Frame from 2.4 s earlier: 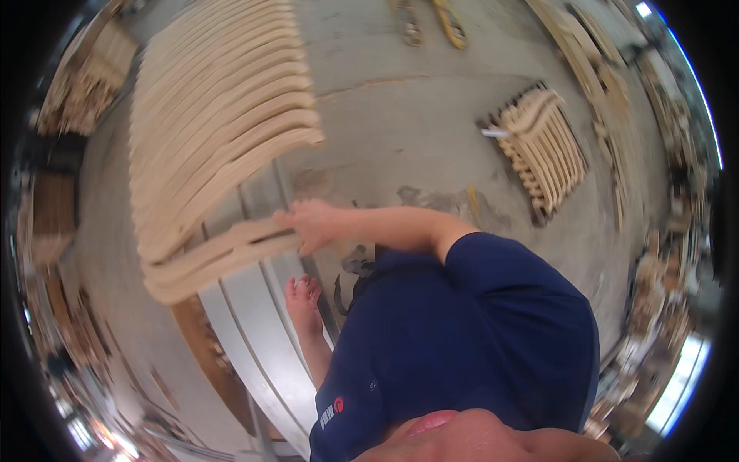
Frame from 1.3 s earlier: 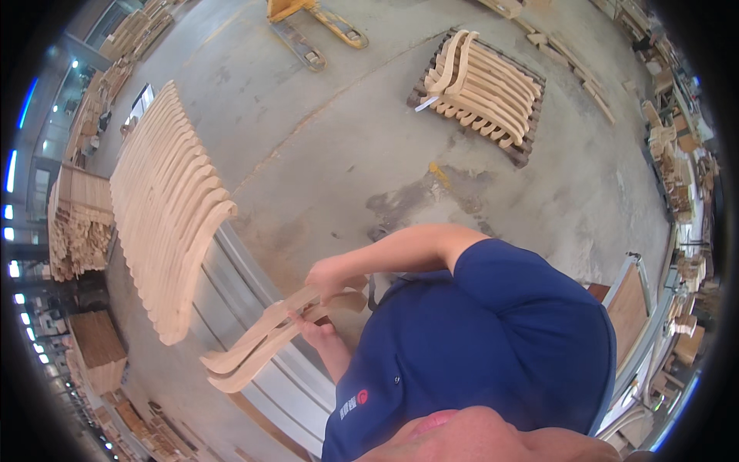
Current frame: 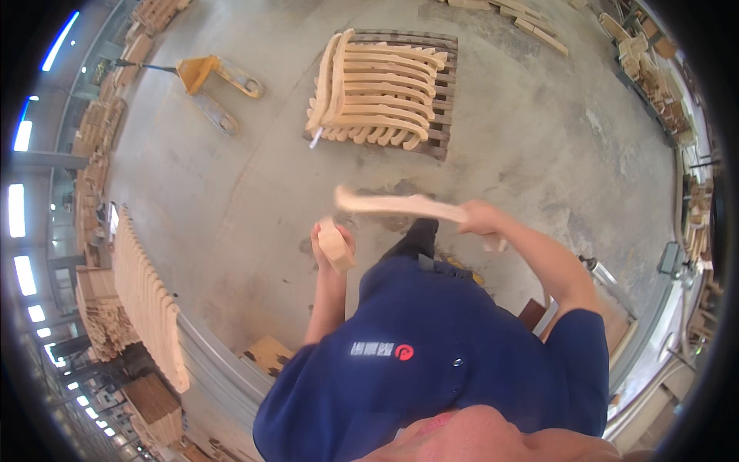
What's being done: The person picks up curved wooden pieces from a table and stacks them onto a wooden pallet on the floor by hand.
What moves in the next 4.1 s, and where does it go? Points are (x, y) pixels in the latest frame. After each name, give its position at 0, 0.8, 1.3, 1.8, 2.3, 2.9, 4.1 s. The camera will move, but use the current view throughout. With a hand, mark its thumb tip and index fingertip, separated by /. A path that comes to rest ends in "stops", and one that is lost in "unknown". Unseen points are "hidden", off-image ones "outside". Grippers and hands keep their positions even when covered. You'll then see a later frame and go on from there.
curved wooden piece: (416, 207) (572, 165) (546, 73) (517, 17) outside hidden outside
curved wooden piece: (335, 245) (473, 56) (480, 8) outside outside outside outside
left hand: (319, 226)/(336, 221) (463, 36)/(476, 48) outside/(476, 3) outside outside outside (241, 3)/(246, 0)
right hand: (460, 231)/(462, 222) (583, 189)/(584, 194) (597, 116)/(599, 121) (565, 34)/(567, 37) outside outside outside

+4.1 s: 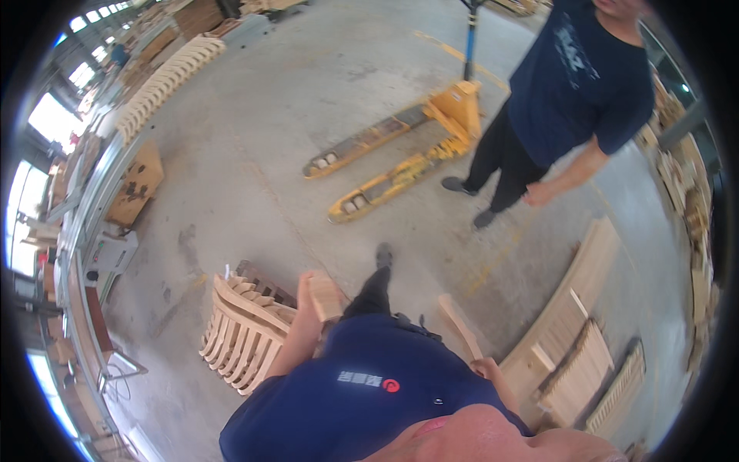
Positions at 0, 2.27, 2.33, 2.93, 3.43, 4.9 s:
curved wooden piece: (464, 330) hidden hidden (479, 246) (482, 237) (479, 249)
curved wooden piece: (324, 297) (368, 190) (370, 187) (381, 188) (378, 203) (371, 200)
left hand: (313, 270)/(326, 279) (359, 172)/(377, 179) (361, 168)/(379, 175) (374, 171)/(393, 180) (372, 183)/(389, 188) (363, 186)/(377, 189)
right hand: (470, 365)/(472, 368) (491, 277)/(493, 276) (490, 279)/(491, 278) (500, 266)/(497, 266) (501, 259)/(497, 258) (492, 268)/(494, 270)

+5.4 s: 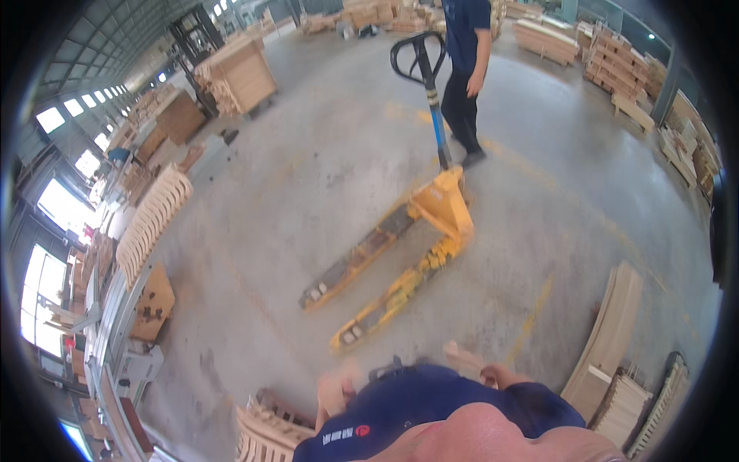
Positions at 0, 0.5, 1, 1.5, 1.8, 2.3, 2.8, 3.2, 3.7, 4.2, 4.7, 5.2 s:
curved wooden piece: (469, 360) (470, 366) (453, 385) (436, 401) (426, 409) outside outside outside outside outside stops
curved wooden piece: (336, 389) (335, 401) (347, 433) outside outside outside outside outside outside outside outside outside
left hand: (337, 374)/(345, 378) (333, 394)/(346, 393) (330, 420)/(342, 418) outside outside outside outside outside outside outside outside outside
right hand: (484, 378)/(483, 375) (486, 379)/(489, 381) (508, 380)/(509, 379) (485, 371)/(487, 367) (458, 361)/(459, 356) (414, 428)/(413, 423) outside outside outside/(291, 461) outside/(321, 460) outside outside

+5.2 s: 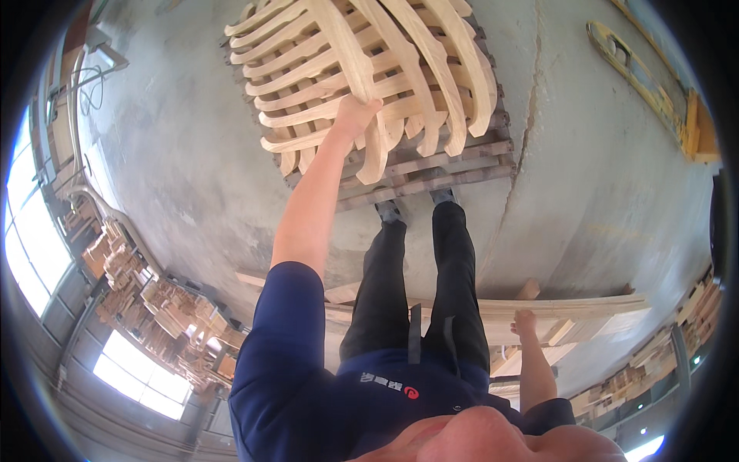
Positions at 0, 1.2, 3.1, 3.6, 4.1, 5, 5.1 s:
curved wooden piece: (356, 72) (348, 45) (348, 45) hidden hidden hidden hidden
left hand: (379, 101)/(371, 105) (323, 284)/(321, 279) unknown
right hand: (514, 313)/(515, 314) (487, 328)/(491, 321) (680, 176)/(673, 179) unknown

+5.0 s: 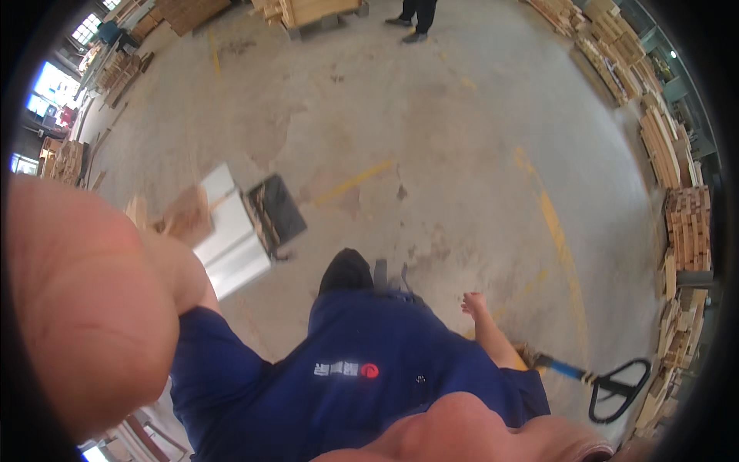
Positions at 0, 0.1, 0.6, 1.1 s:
left hand: (185, 235)/(119, 133) (235, 73)/(214, 19) (290, 11)/(290, 3) (326, 5)/(327, 2)
right hand: (461, 302)/(460, 304) (466, 276)/(465, 277) (462, 199)/(462, 198) (425, 110)/(426, 108)

